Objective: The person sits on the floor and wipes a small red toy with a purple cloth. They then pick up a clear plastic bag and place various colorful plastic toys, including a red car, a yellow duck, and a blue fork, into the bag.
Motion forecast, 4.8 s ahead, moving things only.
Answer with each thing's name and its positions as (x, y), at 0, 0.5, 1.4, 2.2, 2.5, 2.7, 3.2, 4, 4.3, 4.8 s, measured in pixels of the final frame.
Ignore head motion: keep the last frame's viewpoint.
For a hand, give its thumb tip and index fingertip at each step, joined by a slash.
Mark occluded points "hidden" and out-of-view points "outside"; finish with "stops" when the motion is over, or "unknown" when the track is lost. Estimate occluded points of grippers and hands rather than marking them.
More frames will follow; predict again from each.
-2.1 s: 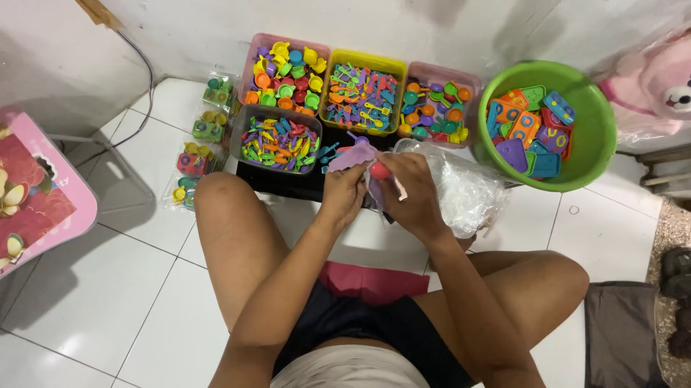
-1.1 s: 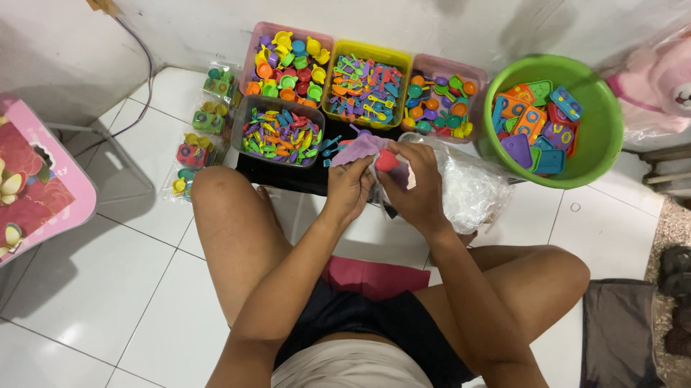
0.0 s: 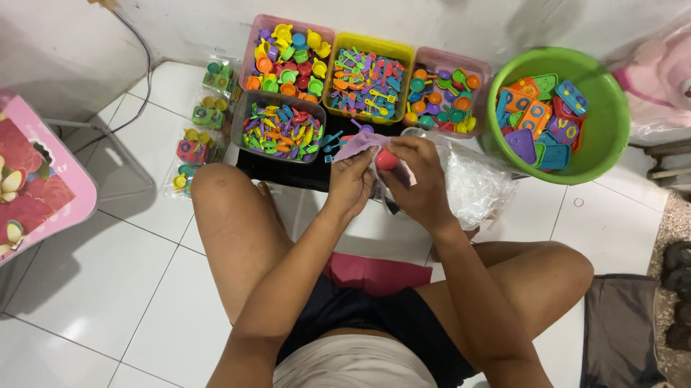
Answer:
purple cloth: (363, 147) (367, 144) (368, 137) (366, 146) (365, 148) (366, 143) (373, 148) (374, 150) (373, 146) (379, 151)
small red toy teapot: (387, 160) (394, 156) (401, 151) (395, 154) (387, 159) (390, 155) (391, 162) (391, 149) (390, 147) hidden
left hand: (374, 149)/(369, 144) (379, 155)/(371, 153) (377, 152)/(375, 162) (379, 157)/(370, 154) (373, 150)/(367, 146) (370, 156)/(368, 150) (381, 158)/(378, 149) (385, 164)/(374, 142) (386, 164)/(374, 142) (388, 168)/(386, 165)
right hand: (378, 167)/(387, 146) (386, 162)/(393, 142) (393, 158)/(405, 138) (386, 158)/(389, 138) (379, 167)/(389, 140) (384, 162)/(390, 141) (384, 169)/(397, 133) (402, 145)/(393, 152) (398, 150)/(400, 154) (392, 159)/(399, 141)

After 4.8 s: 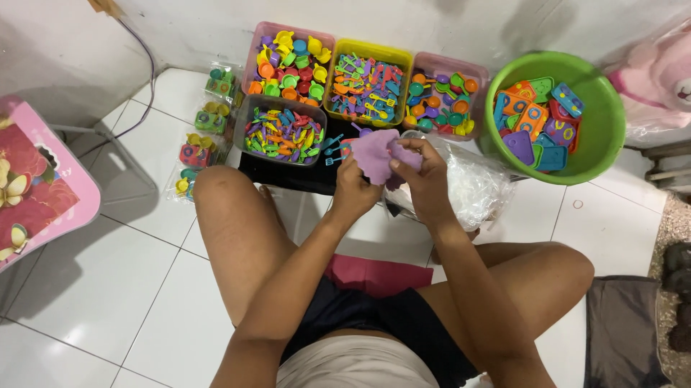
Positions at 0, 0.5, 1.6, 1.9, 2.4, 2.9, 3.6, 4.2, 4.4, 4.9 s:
purple cloth: (378, 154) (366, 155) (371, 165) (368, 163) (372, 155) (386, 154) (364, 141) (363, 138) stops
left hand: (387, 170)/(385, 168) (365, 154)/(373, 160) (377, 154)/(376, 150) (377, 156)/(379, 156) (385, 171)/(379, 155) (376, 151)/(373, 152) (375, 158)/(372, 151) (377, 156)/(374, 150) (377, 159)/(371, 149) (373, 148)/(367, 139)
right hand: (390, 162)/(397, 144) (376, 176)/(375, 142) (386, 169)/(386, 138) (382, 166)/(382, 138) (382, 166)/(392, 139) (389, 152)/(401, 149) (376, 165)/(388, 146) (381, 164)/(394, 152) (380, 166)/(392, 154) (394, 162)/(401, 145)

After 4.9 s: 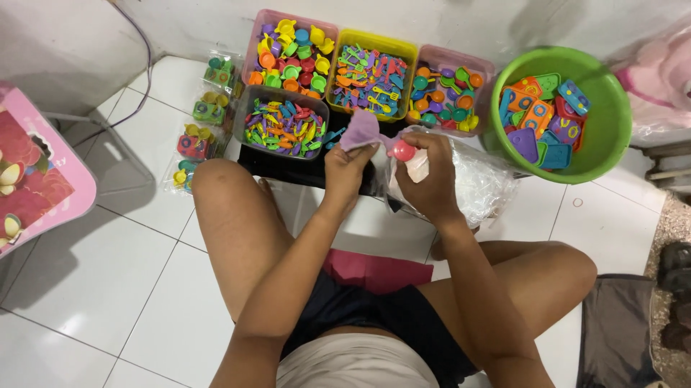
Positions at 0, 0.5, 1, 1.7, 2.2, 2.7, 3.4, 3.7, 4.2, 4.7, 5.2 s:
purple cloth: (363, 131) (371, 144) (368, 141) (327, 109) (234, 54) (220, 51) (277, 67) (363, 120) (392, 131) stops
small red toy teapot: (404, 150) (397, 151) (395, 158) (430, 134) (396, 142) (369, 149) stops
small orange toy piece: hidden hidden hidden hidden hidden (278, 142) (330, 100) (356, 121) hidden hidden hidden
left hand: (377, 144)/(371, 134) (382, 149)/(376, 140) (381, 147)/(374, 138) (274, 108)/(294, 91) (199, 55)/(215, 40) (186, 48)/(206, 39) (260, 70)/(278, 70) (347, 99)/(358, 107) (384, 130)/(390, 138) (387, 124)/(397, 134) (381, 123)/(390, 130)
right hand: (399, 158)/(407, 140) (388, 159)/(403, 143) (388, 161)/(391, 145) (419, 138)/(423, 119) (348, 151)/(355, 150) (279, 148)/(281, 142) (332, 114)/(336, 110) (364, 134)/(357, 124) (373, 156)/(375, 154) (387, 146)/(385, 146) (378, 152)/(378, 156)

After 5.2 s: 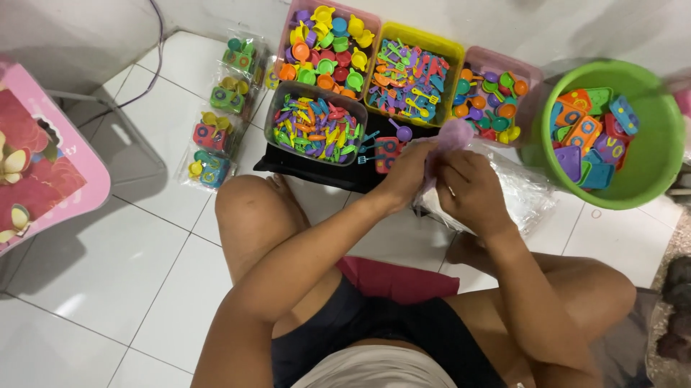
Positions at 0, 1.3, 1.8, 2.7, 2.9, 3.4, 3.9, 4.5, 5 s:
purple cloth: (449, 141) (448, 148) (451, 142) (436, 121) (385, 73) (320, 56) (299, 63) (239, 54) (242, 58)
small orange toy piece: hidden hidden hidden (462, 128) (425, 143) hidden hidden hidden hidden
left hand: (441, 136)/(446, 142) (444, 134)/(447, 148) (445, 134)/(447, 144) (420, 102)/(426, 121) (349, 80)/(360, 68) (278, 56)/(285, 50) (261, 56)/(266, 49) (187, 53)/(197, 40) (187, 52)/(205, 35)
right hand: (439, 169)/(438, 173) (466, 148)/(461, 151) (451, 154)/(446, 164) (464, 131)/(465, 137) (431, 144)/(435, 147) (365, 148)/(359, 141) (340, 146)/(337, 143) (302, 124)/(298, 114) (320, 113)/(316, 104)

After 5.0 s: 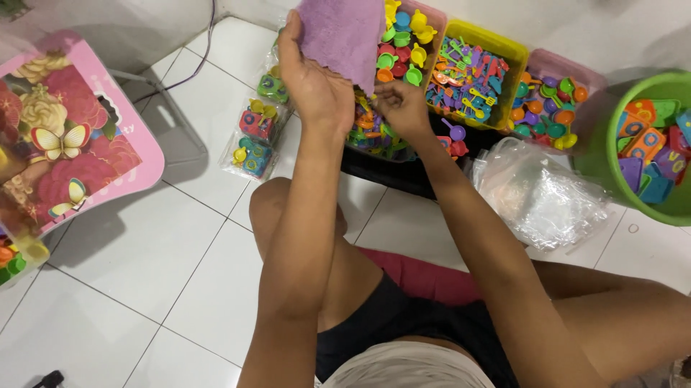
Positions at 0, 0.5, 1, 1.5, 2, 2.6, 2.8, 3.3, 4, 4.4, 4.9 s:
purple cloth: (341, 38) (357, 39) (406, 71) (440, 81) (448, 77) (480, 78) (487, 72) (470, 68) (358, 72) (350, 79) (357, 116)
small yellow toy piece: (374, 97) (383, 113) (422, 86) (448, 99) (457, 111) (478, 112) (474, 110) (465, 105) (425, 161) stops
left hand: (289, 27)/(310, 10) (321, 38)/(347, 26) (390, 62)/(407, 56) (436, 68)/(441, 78) (459, 91)/(460, 88) (482, 115)/(494, 112) (474, 93)/(495, 106) (461, 110)/(462, 84) (391, 102)/(374, 93) (446, 103)/(440, 59) (527, 180)/(523, 122)
right hand: (378, 103)/(376, 93) (387, 113)/(391, 106) (436, 90)/(445, 80) (454, 108)/(452, 105) (470, 121)/(461, 116) (478, 131)/(475, 123) (476, 131)/(474, 123) (472, 118)/(468, 109) (468, 146)/(463, 141) (520, 167)/(524, 154) (568, 147)/(564, 125)

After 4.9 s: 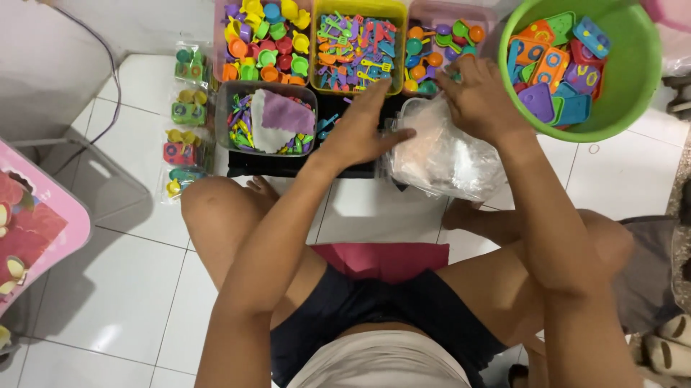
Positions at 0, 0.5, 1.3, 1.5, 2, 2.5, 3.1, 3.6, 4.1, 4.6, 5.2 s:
red toy stove with blue burners: (346, 131) (346, 131) (346, 131) (346, 131) (346, 131) (346, 131) (346, 131) (342, 128) (344, 125) (410, 82) (475, 48)
clear plastic bag: (434, 124) (428, 104) (324, 47) (342, 46) (330, 57) (319, 60) (311, 66) (305, 55) (304, 57) (342, 70) (422, 113)
clear plastic bag: hidden (431, 109) (331, 54) (351, 50) (464, 84) (459, 115) (441, 138) (443, 149) stops
left hand: (410, 136)/(389, 81) (410, 92)/(417, 87) (301, 44)/(300, 33) (322, 55)/(315, 39) (304, 47)/(318, 40) (289, 39)/(305, 40) (281, 52)/(290, 33) (280, 38)/(291, 30) (277, 41)/(283, 25) (320, 64)/(331, 47) (405, 103)/(409, 83)
right hand: (446, 92)/(436, 72) (449, 76)/(464, 28) (344, 142)/(359, 129) (380, 105)/(385, 91) (465, 94)/(464, 94) (478, 95)/(469, 91) (463, 118)/(450, 110) (346, 149)/(358, 139) (350, 137)/(361, 128) (421, 100)/(425, 79) (483, 72)/(492, 54)

